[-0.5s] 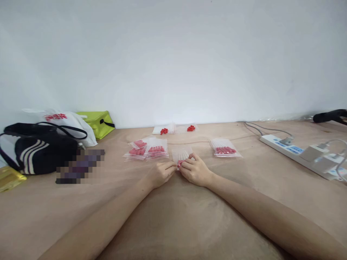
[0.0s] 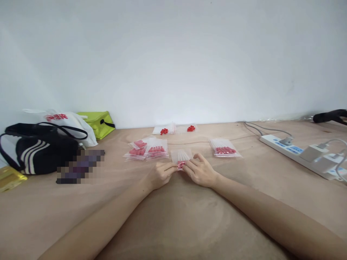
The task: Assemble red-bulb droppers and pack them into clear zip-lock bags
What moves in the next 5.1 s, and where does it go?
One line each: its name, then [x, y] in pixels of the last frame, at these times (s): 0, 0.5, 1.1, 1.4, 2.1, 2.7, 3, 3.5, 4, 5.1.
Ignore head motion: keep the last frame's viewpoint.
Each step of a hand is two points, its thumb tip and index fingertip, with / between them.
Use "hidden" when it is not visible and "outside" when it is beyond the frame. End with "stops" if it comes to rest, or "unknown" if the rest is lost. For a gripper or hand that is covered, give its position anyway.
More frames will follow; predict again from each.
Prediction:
clear zip-lock bag of red-bulb droppers: [182, 160] [182, 160] [184, 159] [181, 158] [184, 159] [218, 143] [220, 146] stops
stack of zip-lock bags of droppers: [157, 149] [157, 149] [157, 149] [157, 149] [157, 149] [157, 149] [169, 152] [177, 153] [179, 152] [159, 155]
left hand: [174, 169]/[179, 171] [179, 170]/[183, 170] [179, 169]/[182, 169] [183, 170]/[186, 170] [178, 169]/[181, 170] [165, 160]/[162, 149] [175, 167]/[174, 153] [174, 167]/[177, 159] [173, 161]/[170, 149] [178, 162]/[181, 163]
right hand: [185, 169]/[186, 170] [184, 170]/[185, 172] [198, 168]/[193, 169] [190, 169]/[186, 170] [195, 166]/[193, 168] [228, 147]/[223, 146] [228, 156]/[227, 151] [186, 165]/[183, 160] [192, 156]/[190, 158] [198, 162]/[194, 162]

